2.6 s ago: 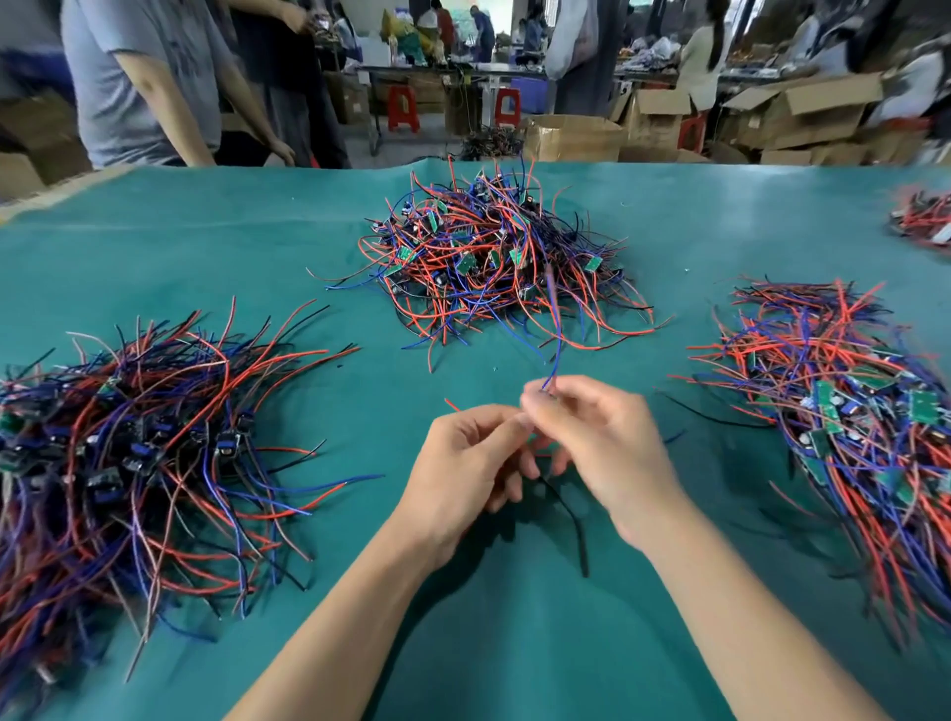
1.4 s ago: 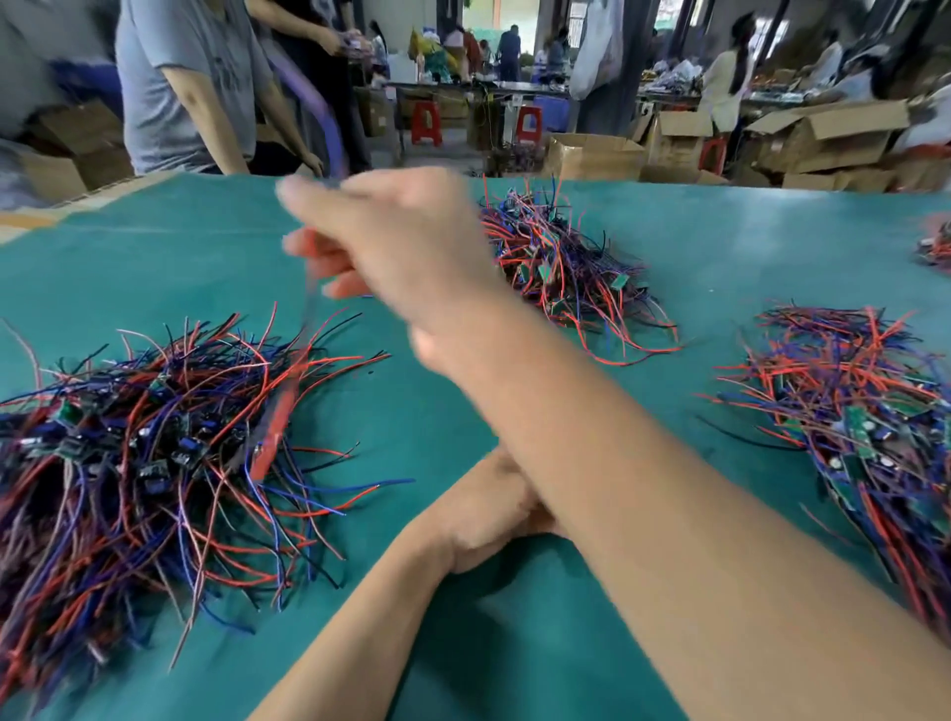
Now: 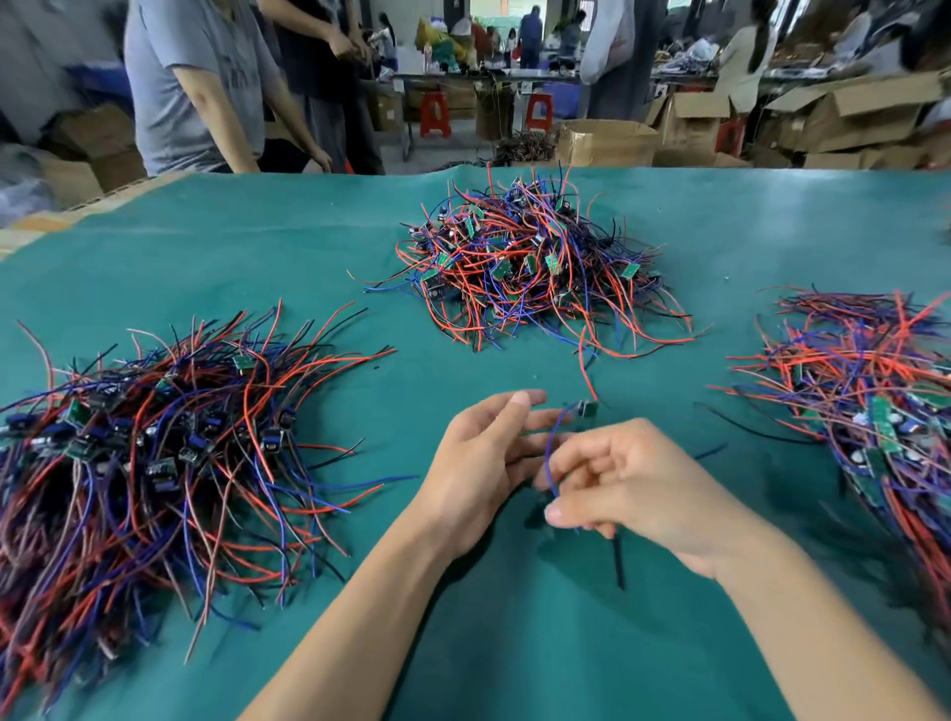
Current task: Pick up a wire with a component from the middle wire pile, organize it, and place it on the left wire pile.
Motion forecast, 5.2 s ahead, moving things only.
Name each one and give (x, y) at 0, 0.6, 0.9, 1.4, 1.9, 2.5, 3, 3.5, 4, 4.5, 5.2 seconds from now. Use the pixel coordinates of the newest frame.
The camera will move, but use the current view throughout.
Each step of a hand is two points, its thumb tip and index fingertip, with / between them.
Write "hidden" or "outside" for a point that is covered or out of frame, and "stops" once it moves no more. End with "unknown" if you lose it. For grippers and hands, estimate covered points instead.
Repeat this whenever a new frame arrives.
small circuit board with red and blue wires: (582, 410) (605, 427) (685, 375) (591, 440) (575, 424) (661, 384) (949, 324) hidden hidden hidden hidden
small circuit board with red, blue and black wires: hidden hidden hidden hidden hidden hidden hidden (579, 321) (573, 346) (526, 398) (592, 432)
left hand: (526, 394)/(547, 401) (583, 462)/(603, 441) (567, 453)/(585, 436) (586, 434)/(609, 457) (579, 445)/(589, 461) (594, 460)/(605, 495) (591, 471)/(596, 488) (577, 468)/(597, 476) (573, 449)/(585, 441) (543, 415)/(568, 429) (590, 432)/(600, 473)
right hand: (553, 524)/(547, 501) (594, 408)/(582, 410) (688, 366)/(665, 351) (590, 417)/(571, 418) (664, 370)/(642, 398) (641, 380)/(640, 406) (911, 314)/outside (581, 337)/(604, 336) (581, 370)/(599, 377) (565, 443)/(578, 457) (596, 408)/(586, 411)

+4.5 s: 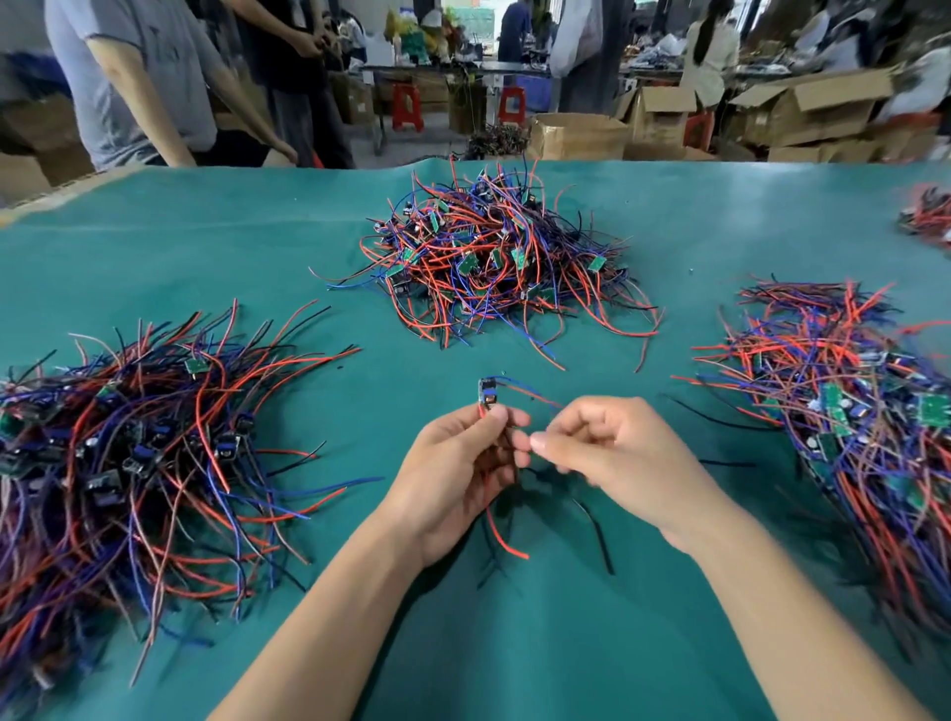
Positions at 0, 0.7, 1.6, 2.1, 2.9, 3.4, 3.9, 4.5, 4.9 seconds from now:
small circuit board with red, blue and black wires: (489, 394) (554, 427) (557, 441) (560, 463) (553, 441) (560, 446) (556, 408) (759, 349) (595, 285)
left hand: (507, 411)/(532, 424) (551, 427)/(564, 468) (552, 446)/(547, 480) (554, 466)/(544, 498) (555, 451)/(564, 472) (559, 455)/(569, 481) (538, 420)/(563, 462) (545, 475)/(565, 515) (540, 449)/(559, 462)
right hand: (529, 438)/(542, 452) (557, 403)/(549, 405) (555, 427)/(553, 428) (643, 385)/(637, 391) (545, 413)/(620, 324) (694, 369)/(767, 329) (533, 412)/(532, 424) (774, 324)/(777, 335) (592, 261)/(585, 272)

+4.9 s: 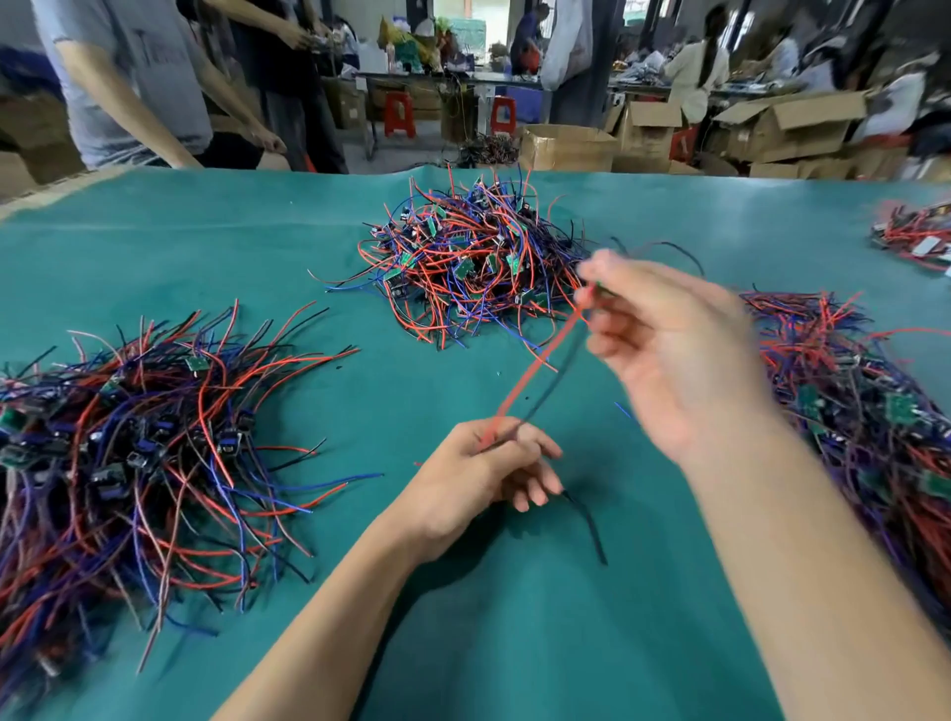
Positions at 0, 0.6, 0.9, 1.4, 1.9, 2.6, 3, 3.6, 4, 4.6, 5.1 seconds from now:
small circuit board with red, blue and black wires: hidden hidden hidden (574, 379) (564, 428) (689, 360) (622, 377) (549, 442) (554, 449) (544, 434) (852, 315)
small circuit board with pink, blue and black wires: hidden hidden hidden (548, 387) (537, 411) (696, 457) stops
left hand: (536, 447)/(555, 459) (526, 452)/(543, 455) (525, 451)/(545, 449) (506, 411)/(527, 415) (514, 428)/(530, 422) (519, 432)/(527, 404) (542, 447)/(550, 432) (559, 458)/(577, 458) (565, 455)/(571, 480) (546, 455)/(562, 460) (545, 468)/(564, 466)
right hand: (588, 267)/(582, 278) (471, 327)/(470, 316) (527, 337)/(532, 335) (540, 443)/(545, 448) (569, 414)/(575, 431) (693, 351)/(705, 347) (597, 389)/(604, 370) (556, 419)/(548, 425) (573, 396)/(585, 410) (529, 441)/(529, 430) (859, 278)/(860, 323)

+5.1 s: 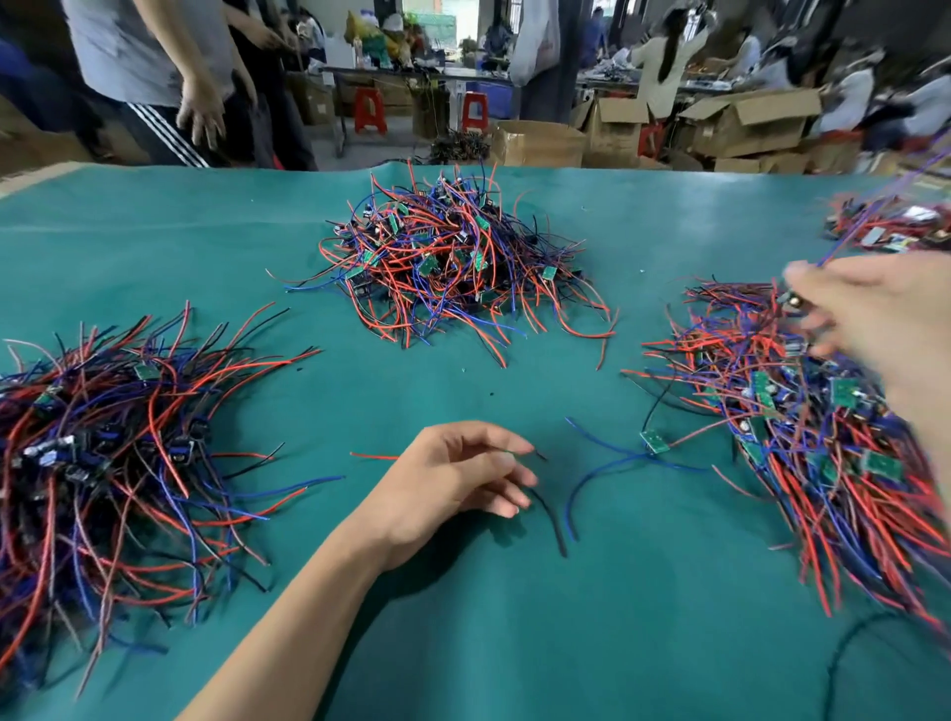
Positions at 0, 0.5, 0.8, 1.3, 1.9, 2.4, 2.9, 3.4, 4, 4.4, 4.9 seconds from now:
small circuit board with red, blue and black wires: (792, 302) (782, 335) (782, 335) (782, 335) (782, 335) (782, 335) (782, 335) (782, 335) (782, 335) hidden hidden
small circuit board with pink, blue and black wires: (654, 442) (644, 439) (597, 373) (504, 424) (496, 419) (494, 421) (492, 419) (498, 434) (564, 443) (790, 341) (657, 400)
left hand: (507, 463)/(525, 459) (500, 458)/(517, 457) (496, 455)/(515, 452) (493, 411)/(516, 407) (500, 425)/(501, 426) (498, 428)/(486, 425) (490, 423)/(486, 420) (498, 433)/(489, 433) (465, 411)/(475, 430) (470, 422)/(473, 424) (470, 435)/(478, 420)
right hand: (798, 266)/(802, 309) (629, 457)/(622, 436) (588, 392)/(597, 375) (518, 421)/(510, 409) (503, 416)/(534, 340) (547, 400)/(622, 335) (633, 385)/(678, 356) (496, 429)/(494, 425) (574, 462)/(572, 442) (796, 350)/(822, 337) (488, 349)/(515, 364)

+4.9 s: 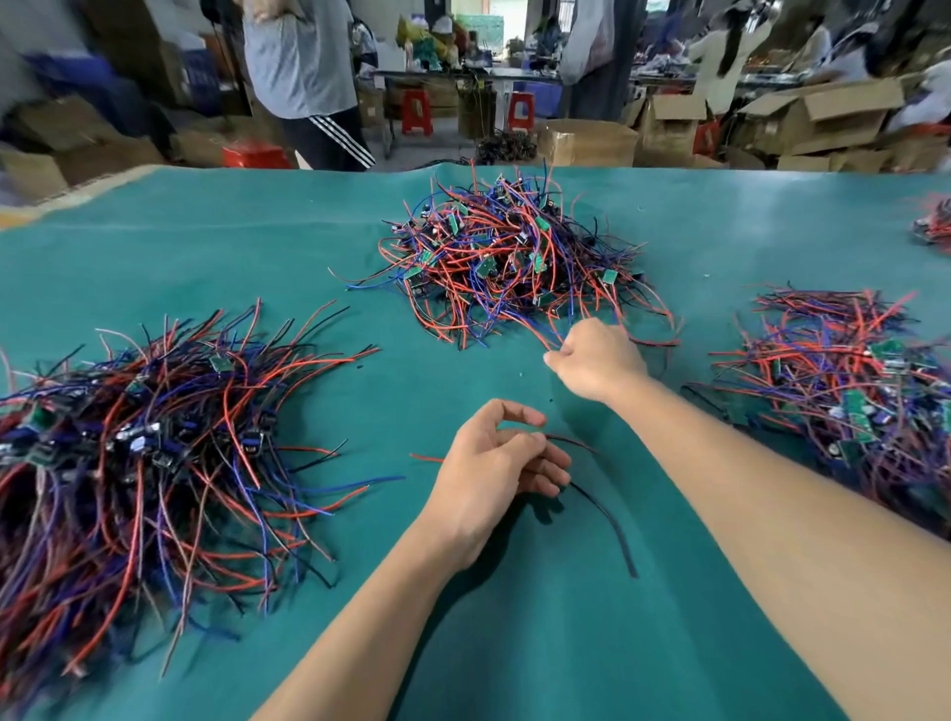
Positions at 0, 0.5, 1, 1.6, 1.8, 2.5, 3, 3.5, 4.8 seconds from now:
small circuit board with red, blue and black wires: (562, 345) (471, 392) (534, 395) (553, 419) (567, 428) (582, 431) (597, 450) (565, 416) (534, 283)
left hand: (532, 442)/(540, 427) (516, 400)/(534, 418) (551, 433)/(564, 466) (552, 430)/(572, 457) (562, 438)/(570, 471) (569, 431)/(592, 475) (585, 447)/(598, 495) (549, 430)/(582, 457) (546, 470)/(573, 481)
right hand: (546, 353)/(574, 370) (530, 485)/(558, 501) (557, 421)/(550, 420) (604, 403)/(577, 382) (583, 443)/(565, 401) (602, 398)/(604, 404) (700, 373)/(701, 381) (604, 378)/(589, 399) (523, 278)/(499, 301)

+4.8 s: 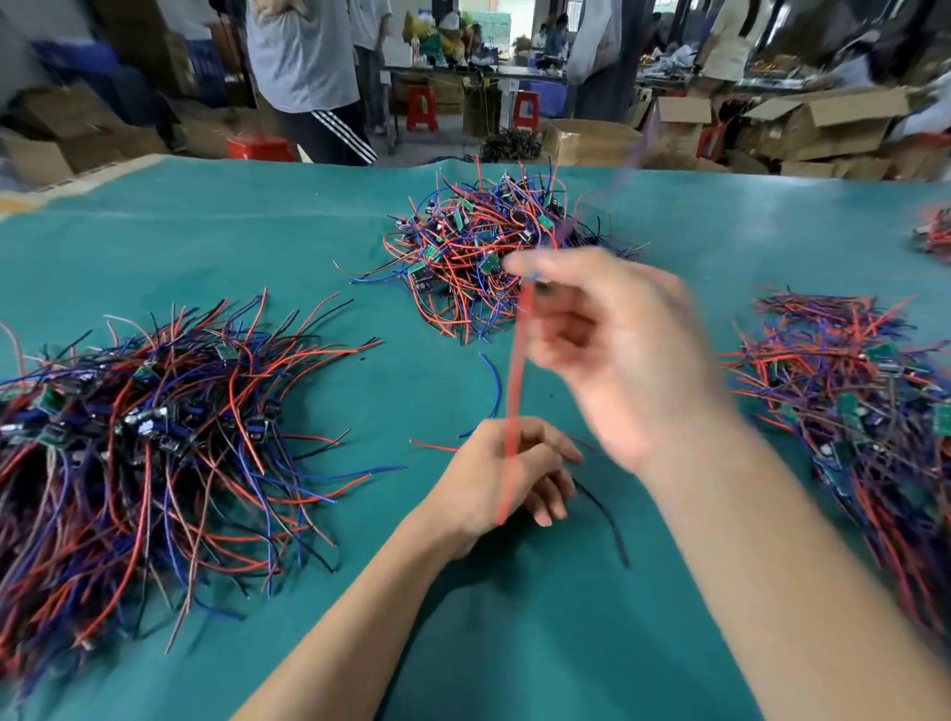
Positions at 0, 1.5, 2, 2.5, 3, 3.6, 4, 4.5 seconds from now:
small circuit board with red, blue and black wires: (538, 279) (285, 412) stops
small circuit board with red, blue and black wires: hidden (524, 395) (587, 427) (582, 435) (562, 447) (563, 456) (558, 420) (597, 401)
left hand: (544, 464)/(571, 475) (536, 413)/(544, 418) (570, 453)/(582, 464) (582, 433)/(583, 472) (568, 436)/(555, 477) (568, 443)/(546, 480) (557, 427)/(571, 451) (574, 447)/(593, 473)
right hand: (528, 274)/(504, 296) (577, 507)/(561, 524) (591, 404)/(563, 411) (576, 421)/(580, 425) (588, 427)/(599, 424) (704, 379)/(720, 376) (553, 422)/(545, 424) (585, 403)/(588, 400)

